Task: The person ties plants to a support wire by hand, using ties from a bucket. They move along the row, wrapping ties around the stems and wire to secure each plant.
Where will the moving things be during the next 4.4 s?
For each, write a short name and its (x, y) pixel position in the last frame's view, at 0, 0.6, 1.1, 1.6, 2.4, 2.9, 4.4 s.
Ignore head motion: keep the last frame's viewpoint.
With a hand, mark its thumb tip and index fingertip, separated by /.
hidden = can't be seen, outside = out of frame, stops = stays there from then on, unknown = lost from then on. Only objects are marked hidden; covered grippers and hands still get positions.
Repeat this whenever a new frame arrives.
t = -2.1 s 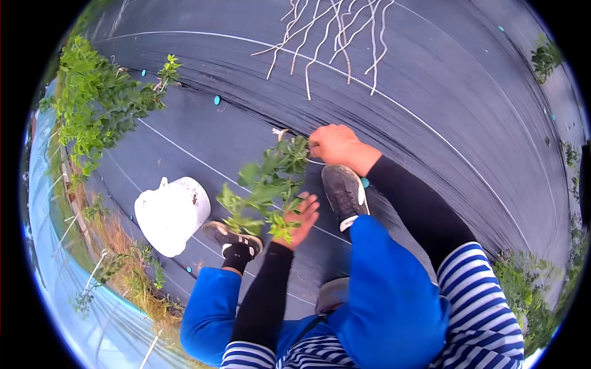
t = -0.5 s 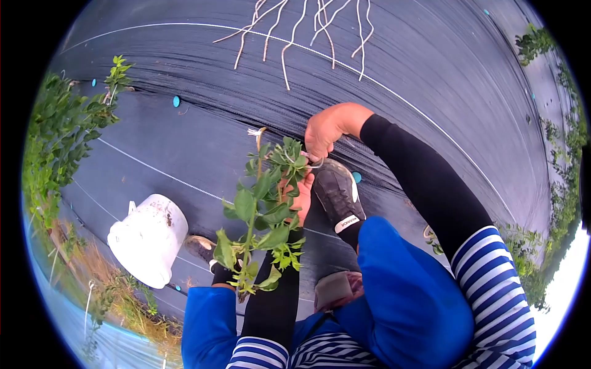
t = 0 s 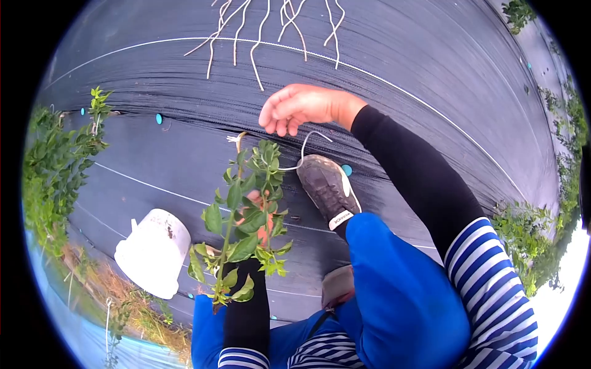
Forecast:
bent white wire stake: (297, 166) (297, 166) (297, 166) (300, 167) (294, 164) (254, 180) (284, 192)
left hand: (246, 201)/(256, 190) (238, 170)/(252, 159) (233, 182)/(243, 175) (246, 218)/(251, 206) (264, 201)/(267, 193) (279, 208)/(274, 199) (271, 202)/(264, 190)
right hand: (276, 116)/(265, 124) (232, 132)/(234, 133) (218, 128)/(224, 127) (317, 127)/(307, 128) (297, 185)/(312, 178) (274, 218)/(278, 208) (280, 166)/(279, 157)

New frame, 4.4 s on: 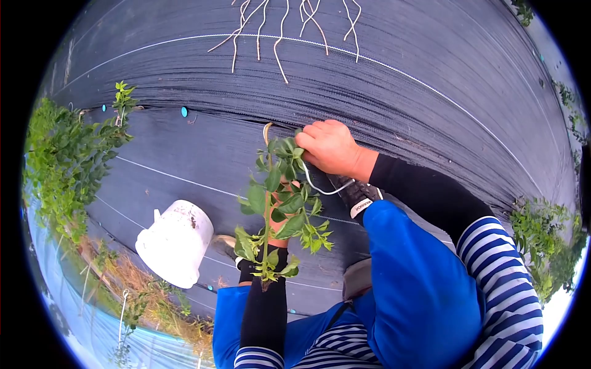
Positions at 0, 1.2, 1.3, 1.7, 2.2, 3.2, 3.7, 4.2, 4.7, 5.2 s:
bent white wire stake: (309, 180) (296, 168) (302, 167) (301, 166) (290, 99) (242, 191) (248, 198) (245, 191) (246, 186) (227, 173)
left hand: (297, 189)/(289, 177) (299, 188)/(297, 182) (293, 187)/(295, 183) (294, 188)/(294, 182) (287, 184)/(292, 182) (221, 364)/(215, 350) (221, 200)/(236, 205) (236, 187)/(248, 189) (246, 184)/(253, 186) (228, 173)/(234, 175)
right hand: (306, 153)/(305, 144) (336, 202)/(341, 193) (330, 202)/(333, 193) (332, 203)/(335, 192) (321, 93)/(334, 92) (209, 242)/(218, 247) (258, 129)/(265, 113) (282, 122)/(288, 112) (288, 102)/(292, 98) (289, 99)/(293, 97)

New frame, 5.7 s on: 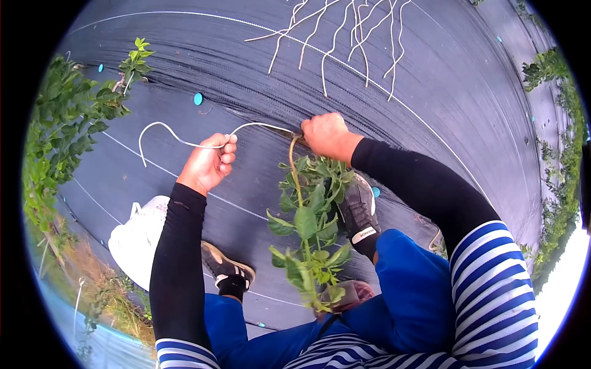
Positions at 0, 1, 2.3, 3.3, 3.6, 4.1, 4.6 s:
bent white wire stake: (226, 140) (280, 67) outside outside outside outside (266, 316)
left hand: (229, 136)/(233, 139) (312, 132)/(311, 139) outside outside outside outside outside
right hand: (312, 135)/(314, 129) (313, 140)/(320, 132) outside outside outside outside (279, 310)/(279, 307)

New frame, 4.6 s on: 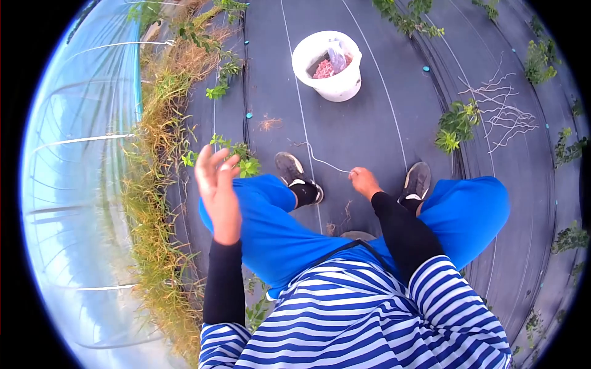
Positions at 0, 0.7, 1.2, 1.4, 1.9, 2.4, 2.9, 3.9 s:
bent white wire stake: (337, 169) (345, 174) (344, 169) (346, 175) (460, 100) hidden hidden hidden
left hand: (226, 164)/(209, 147) (270, 120)/(245, 89) (278, 101)/(267, 78) (269, 109)/(265, 93) (271, 107)/(270, 93) (191, 197)/(185, 190) (248, 241)/(245, 237) (236, 161)/(236, 170)
right hand: (352, 174)/(349, 176) (358, 184)/(357, 187) (354, 175)/(355, 181) (359, 183)/(361, 188) (487, 175)/(475, 180) (489, 104)/(488, 95) (228, 292)/(214, 287) (252, 147)/(254, 150)

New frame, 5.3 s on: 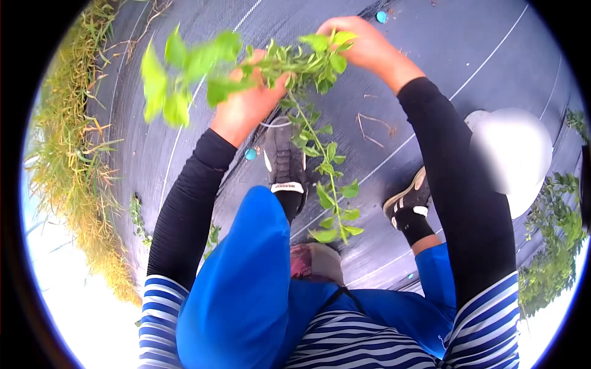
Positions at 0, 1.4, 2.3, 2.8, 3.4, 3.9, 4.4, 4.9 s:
bent white wire stake: (280, 125) (280, 125) (278, 124) (288, 133) (312, 136) (330, 123) (381, 81) (342, 138)
left hand: (284, 74)/(272, 61) (238, 64)/(248, 59) (251, 122)/(258, 115) (278, 139)/(281, 138) (300, 98)/(293, 114) (280, 89)/(286, 98) (282, 95)/(277, 112) (301, 94)/(296, 107)
right hand: (322, 43)/(319, 40) (373, 52)/(360, 49) (310, 114)/(304, 113) (298, 140)/(291, 130) (313, 141)/(309, 138) (327, 145)/(321, 153) (432, 73)/(431, 90) (356, 208)/(363, 208)

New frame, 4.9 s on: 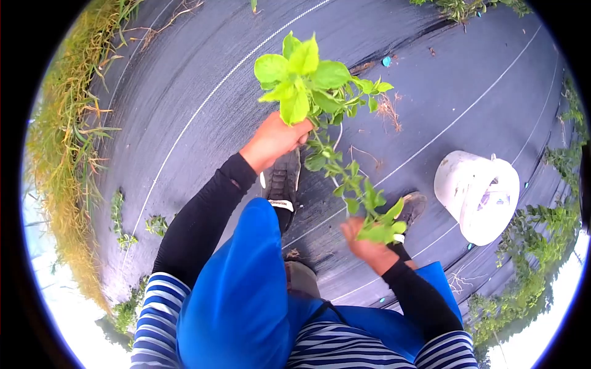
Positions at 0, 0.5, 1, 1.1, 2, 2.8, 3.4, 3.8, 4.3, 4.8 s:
bent white wire stake: (334, 166) (265, 175) (254, 91) (187, 18) (341, 10) (338, 12) (403, 24) (473, 161) (453, 233) hidden
left hand: (313, 123)/(307, 133) (267, 124)/(269, 120) (251, 83)/(252, 81) (261, 71)/(257, 62) (288, 90)/(287, 82) (288, 107)/(291, 100) (265, 100)/(273, 98) (276, 116)/(270, 106) (169, 249)/(178, 236) outside
right hand: (342, 230)/(347, 230) (248, 195)/(254, 220) (235, 74)/(200, 81) (190, 33)/(183, 48) outside outside (465, 0)/(480, 4) (514, 216)/(517, 222) (459, 267)/(458, 267) (424, 361)/(429, 347)

